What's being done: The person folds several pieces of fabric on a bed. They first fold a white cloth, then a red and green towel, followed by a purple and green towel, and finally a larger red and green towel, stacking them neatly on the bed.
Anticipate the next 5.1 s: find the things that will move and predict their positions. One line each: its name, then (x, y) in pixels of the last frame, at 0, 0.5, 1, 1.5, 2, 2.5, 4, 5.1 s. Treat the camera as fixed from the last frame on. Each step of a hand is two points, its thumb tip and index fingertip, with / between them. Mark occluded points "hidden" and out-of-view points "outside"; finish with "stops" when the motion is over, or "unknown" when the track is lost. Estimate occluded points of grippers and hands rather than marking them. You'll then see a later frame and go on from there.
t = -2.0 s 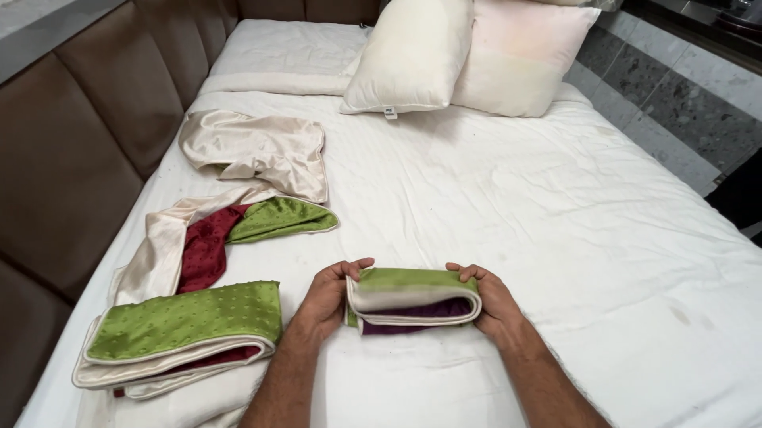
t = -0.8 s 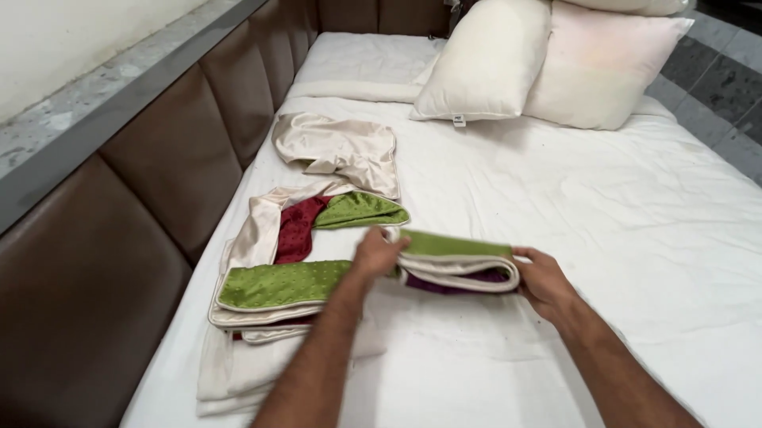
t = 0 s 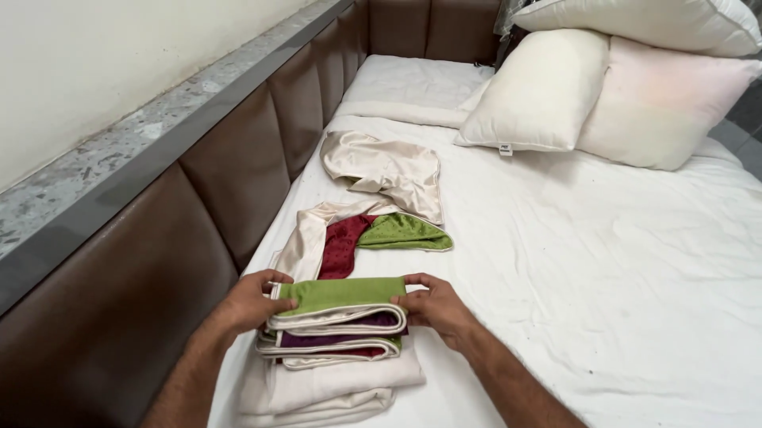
red and green satin cloth with cream back: (351, 238) (351, 238) (351, 238) (352, 221) (360, 231) (399, 242) (571, 297) (593, 337)
left hand: (296, 303)/(292, 284) (302, 297)/(281, 290) (344, 259)/(334, 247) (388, 230)/(387, 227) (402, 232)/(408, 214) (481, 241)/(467, 219) (569, 258)/(552, 254) (490, 275)/(484, 266)
right hand: (395, 299)/(399, 285) (394, 296)/(396, 298) (409, 265)/(410, 276) (440, 233)/(447, 238) (447, 233)/(451, 231) (516, 213)/(511, 217) (744, 302)/(737, 290) (758, 337)/(753, 327)

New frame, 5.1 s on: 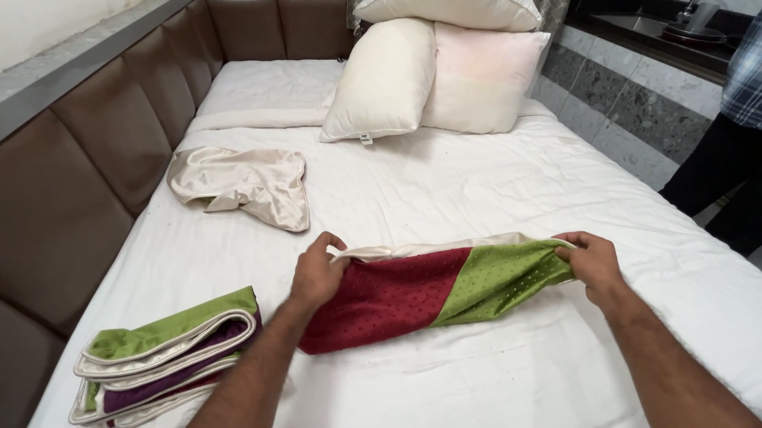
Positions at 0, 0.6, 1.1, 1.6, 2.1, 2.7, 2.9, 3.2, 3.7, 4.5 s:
red and green satin cloth with cream back: (438, 289) (445, 304) (432, 291) (425, 278) (423, 266) (424, 271) (428, 280) (438, 282) (431, 283) (431, 286)
left hand: (342, 259)/(338, 251) (375, 283)/(367, 301) (390, 239)/(394, 249) (369, 232)/(378, 233) (372, 209)/(378, 200) (392, 239)/(395, 229) (416, 229)/(419, 214) (436, 252)/(428, 240) (400, 223)/(401, 224) (429, 226)/(430, 225)
right hand: (558, 250)/(555, 243) (552, 269)/(548, 266) (441, 271)/(435, 259) (449, 219)/(448, 232) (451, 213)/(444, 220) (458, 205)/(441, 213) (447, 212)/(432, 222) (464, 214)/(441, 220) (456, 213)/(437, 220) (452, 222)/(453, 228)

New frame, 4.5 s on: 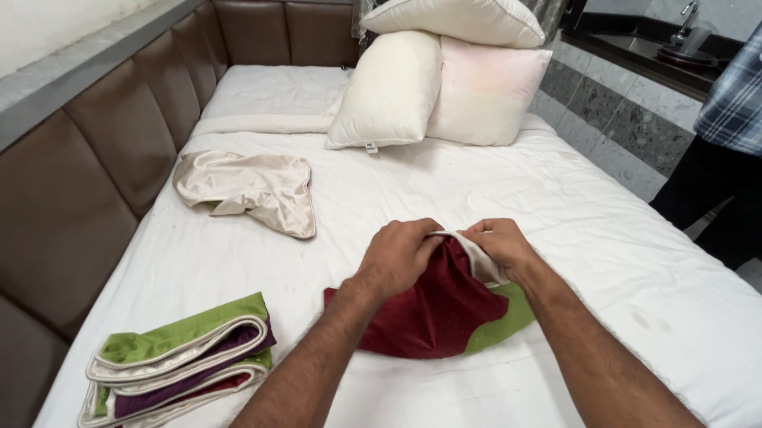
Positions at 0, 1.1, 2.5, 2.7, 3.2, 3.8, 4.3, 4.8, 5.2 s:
red and green satin cloth with cream back: (438, 300) (410, 253) (392, 263) (395, 273) (393, 277) (434, 196) (434, 229) (431, 289) (430, 292)
left hand: (439, 240)/(439, 239) (388, 163)/(388, 152) (288, 245)/(289, 240) (279, 260)/(279, 255) (282, 258)/(284, 257) (311, 125)/(313, 126) (324, 248)/(324, 237) (347, 370)/(339, 359) (346, 333)/(328, 344)
right hand: (458, 236)/(459, 242) (410, 224)/(432, 211) (419, 351)/(417, 313) (445, 375)/(424, 337) (485, 295)/(476, 295) (552, 140)/(549, 135) (557, 237)/(562, 230) (551, 346)/(544, 337) (543, 326)/(542, 346)

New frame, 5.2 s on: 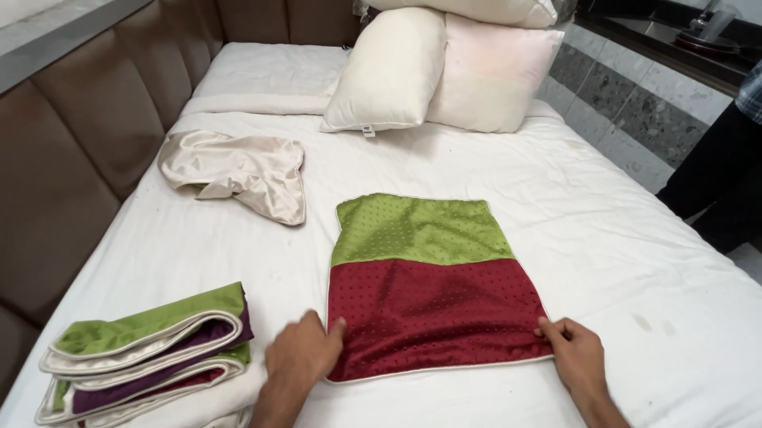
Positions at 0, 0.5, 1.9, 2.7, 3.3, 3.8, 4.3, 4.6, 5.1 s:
red and green satin cloth with cream back: (429, 283) (421, 280) (431, 275) (434, 260) (428, 310) (422, 313) stops
left hand: (340, 325)/(321, 336) (334, 264)/(327, 274) (315, 232)/(312, 220) (313, 205)/(308, 202) (316, 262)/(306, 266) (385, 292)/(370, 265) (384, 301)/(368, 270) (381, 299)/(366, 268) (491, 306)/(477, 279)
right hand: (545, 320)/(542, 340) (501, 271)/(508, 262) (546, 240)/(544, 226) (568, 215)/(558, 223) (520, 260)/(527, 267) (462, 295)/(473, 272) (463, 301)/(483, 275) (462, 301)/(483, 274) (507, 297)/(519, 283)

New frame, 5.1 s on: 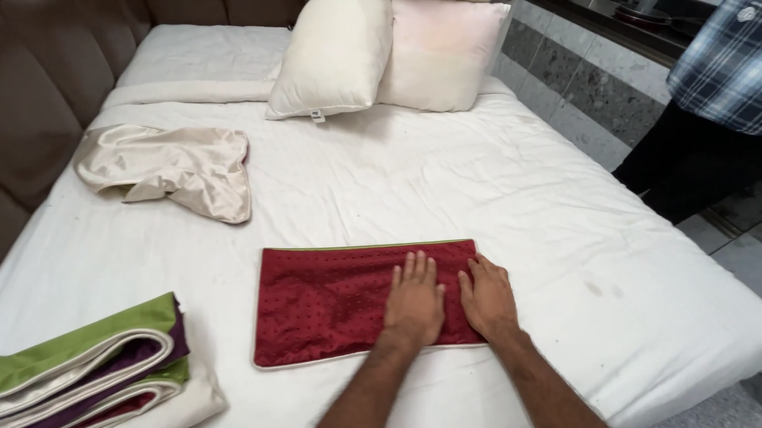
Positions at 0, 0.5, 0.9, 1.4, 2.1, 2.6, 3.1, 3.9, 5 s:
red and green satin cloth with cream back: (371, 302) (372, 299) (374, 295) (367, 294) (336, 298) (329, 298) (315, 299) (313, 298) (321, 302)
left hand: (444, 284)/(430, 259) (477, 316)/(470, 283) (512, 340)/(481, 299) (454, 314)/(447, 310) (438, 310)/(404, 289) (355, 317)/(346, 310) (305, 323)/(295, 315) (284, 331)/(256, 293) (300, 300)/(272, 269)
right hand: (461, 274)/(472, 259) (472, 252)/(475, 251) (469, 248)/(474, 247) (455, 223)/(458, 232) (422, 219)/(427, 222) (355, 219)/(365, 217) (304, 226)/(314, 224) (271, 245)/(286, 245) (336, 296)/(348, 264)

